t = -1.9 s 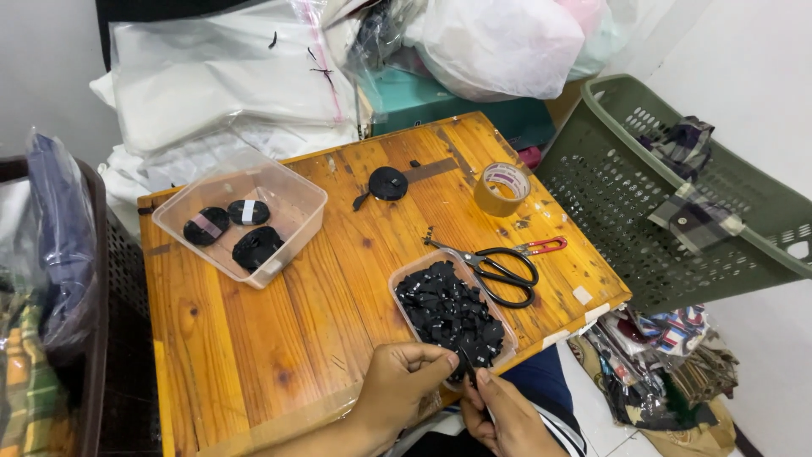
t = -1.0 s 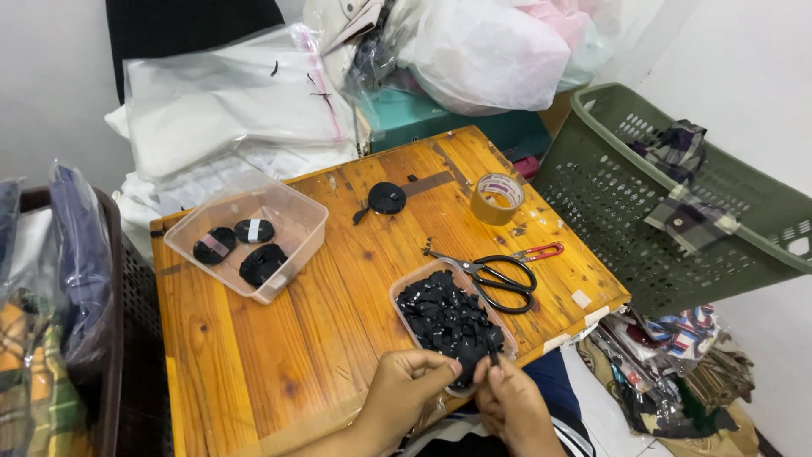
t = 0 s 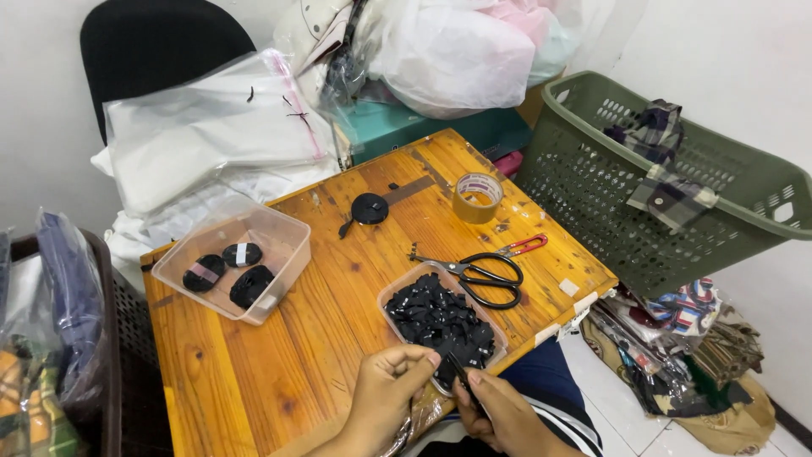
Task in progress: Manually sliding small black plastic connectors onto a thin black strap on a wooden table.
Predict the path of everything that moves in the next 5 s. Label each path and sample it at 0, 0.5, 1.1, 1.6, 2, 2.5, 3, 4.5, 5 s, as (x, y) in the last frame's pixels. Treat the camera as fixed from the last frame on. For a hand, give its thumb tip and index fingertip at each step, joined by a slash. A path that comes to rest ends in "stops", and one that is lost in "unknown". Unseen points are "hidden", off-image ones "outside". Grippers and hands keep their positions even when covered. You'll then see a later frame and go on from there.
small black thread snips: (464, 380) (462, 378) (462, 377) (463, 377) (486, 371) (504, 357) (491, 378) (463, 374) (462, 374)
thin black strap with white marks: (443, 369) (448, 375) (449, 374) (451, 376) (457, 376) (466, 384) (402, 420) (414, 417) (413, 417)
left hand: (437, 359)/(440, 361) (445, 364)/(449, 369) (444, 363)/(450, 369) (447, 365)/(451, 370) (449, 365)/(454, 372) (462, 382)/(462, 389) (437, 358)/(440, 361) (444, 361)/(452, 368) (445, 362)/(451, 367)
right hand: (465, 370)/(462, 404) (464, 371)/(467, 406) (465, 371)/(473, 406) (466, 368)/(474, 406) (485, 355)/(473, 385) (476, 366)/(479, 369) (488, 359)/(471, 388) (466, 364)/(470, 403) (465, 364)/(468, 403)

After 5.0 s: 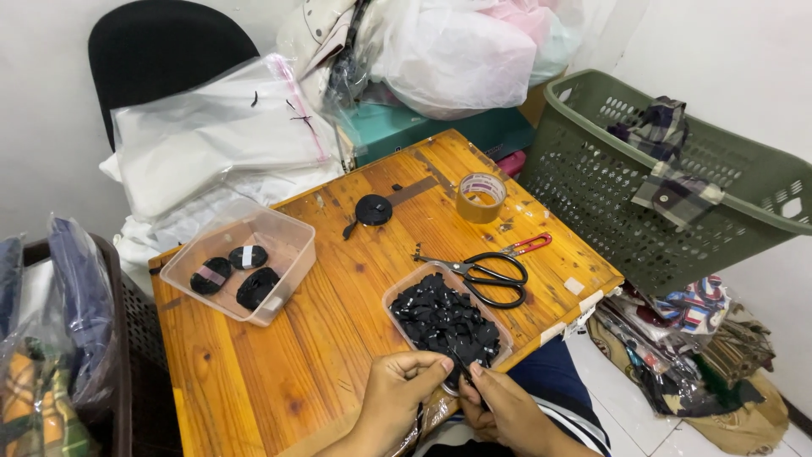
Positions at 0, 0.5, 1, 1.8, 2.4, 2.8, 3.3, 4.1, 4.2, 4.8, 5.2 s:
small black thread snips: (467, 373) (466, 372) (468, 373) (465, 372) (510, 359) (504, 376) (476, 377) (463, 371) stops
thin black strap with white marks: (419, 416) (418, 418) (419, 418) (418, 418) (471, 384) (410, 431) (405, 432) (416, 424) stops
left hand: (449, 362)/(456, 366) (449, 360)/(457, 363) (447, 360)/(455, 362) (448, 360)/(455, 363) (466, 382)/(469, 390) (450, 364)/(453, 371) (436, 351)/(444, 350) (446, 359)/(453, 359) stops
right hand: (470, 363)/(473, 402) (471, 362)/(476, 401) (471, 362)/(474, 402) (471, 363)/(478, 400) (480, 366)/(482, 375) (504, 352)/(475, 378) (476, 363)/(475, 399) (467, 364)/(472, 401) stops

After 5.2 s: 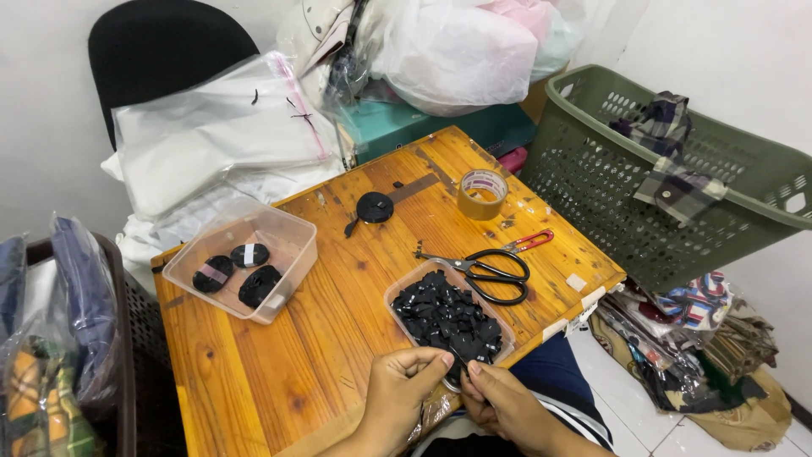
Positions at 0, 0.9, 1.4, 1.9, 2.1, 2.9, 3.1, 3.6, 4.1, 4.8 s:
small black thread snips: (464, 368) (477, 369) (496, 364) (504, 362) (512, 357) (511, 365) (522, 352) (593, 295) (608, 299) (521, 338)
thin black strap with white marks: (420, 421) (418, 422) (420, 430) (421, 427) (416, 427) (430, 423) (475, 379) (422, 322) (377, 298) (334, 300)
left hand: (450, 356)/(457, 360) (451, 359)/(458, 360) (467, 379)/(470, 387) (459, 373)/(465, 377) (453, 370)/(457, 370) (467, 372)/(475, 384) (471, 382)/(471, 387) (403, 316)/(402, 317) (336, 283)/(330, 263) (453, 370)/(455, 374)
right hand: (469, 362)/(479, 398) (479, 357)/(479, 395) (474, 367)/(456, 353) (470, 372)/(473, 379) (479, 367)/(481, 373) (470, 377)/(472, 370) (485, 357)/(485, 366) (558, 292)/(559, 295) (569, 300)/(572, 301) (492, 344)/(489, 352)

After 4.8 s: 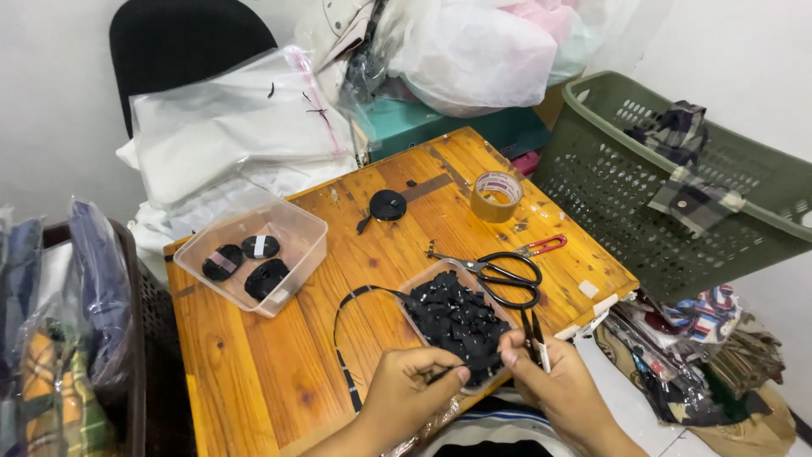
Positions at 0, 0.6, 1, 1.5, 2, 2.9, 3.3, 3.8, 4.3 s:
small black thread snips: (537, 343) (481, 375) (477, 371) (475, 370) (476, 370) (481, 372) (478, 372) (483, 370) (500, 358)
thin black strap with white marks: (350, 296) (361, 292) stops
left hand: (468, 371)/(470, 376) (456, 349)/(464, 352) (461, 353)/(467, 359) (460, 353)/(467, 357) (463, 354)/(470, 358) (463, 356)/(468, 359) (464, 356)/(468, 361) (465, 357)/(471, 359) (469, 367)/(474, 370)
right hand: (507, 348)/(503, 356) (486, 360)/(483, 401) (482, 358)/(483, 399) (479, 358)/(485, 397) (480, 359)/(487, 399) (483, 359)/(488, 399) (482, 358)/(490, 399) (485, 357)/(489, 398) (485, 368)/(476, 374)

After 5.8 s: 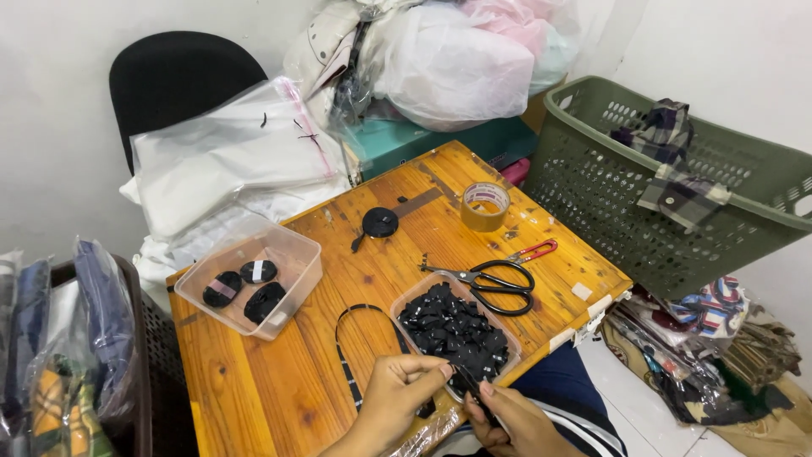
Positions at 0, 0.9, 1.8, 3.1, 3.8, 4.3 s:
small black thread snips: (475, 388) (471, 390) (478, 388) (542, 318) (498, 332) (488, 388)
thin black strap with white marks: (351, 308) (359, 302) (360, 303) (386, 305) (370, 297) (369, 299)
left hand: (451, 370)/(459, 364) (456, 375)/(464, 376) (456, 376)/(463, 363) (378, 314)/(388, 305) (453, 372)/(450, 366) (447, 367)/(452, 360)
right hand: (479, 376)/(478, 419) (471, 377)/(479, 414) (475, 373)/(479, 411) (537, 326)/(534, 300) (471, 336)/(472, 348) (487, 377)/(476, 399)

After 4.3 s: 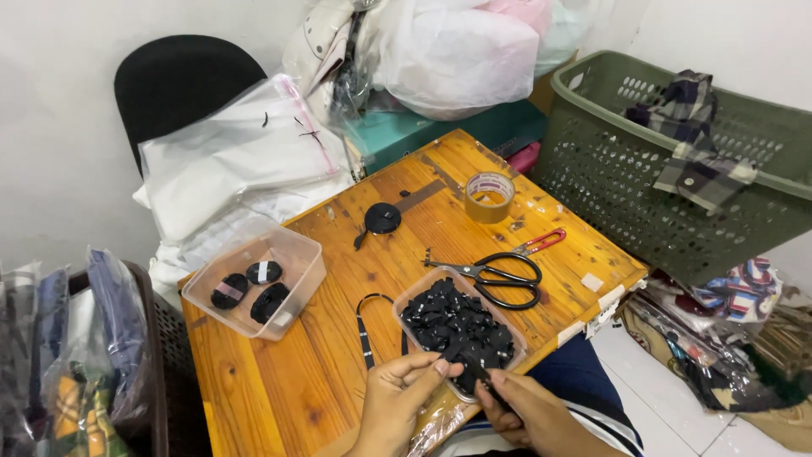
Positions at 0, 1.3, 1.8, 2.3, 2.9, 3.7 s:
small black thread snips: (491, 385) (470, 379) (472, 377) (469, 376) (515, 359) (479, 380)
left hand: (445, 366)/(451, 358) (447, 365)/(458, 364) (447, 364)/(458, 366) (450, 367)/(460, 370) (472, 394)/(475, 388) (447, 366)/(457, 363)
right hand: (489, 374)/(479, 396) (473, 371)/(483, 406) (473, 369)/(484, 403) (471, 372)/(490, 403) (486, 368)/(490, 374) (480, 374)/(487, 406)

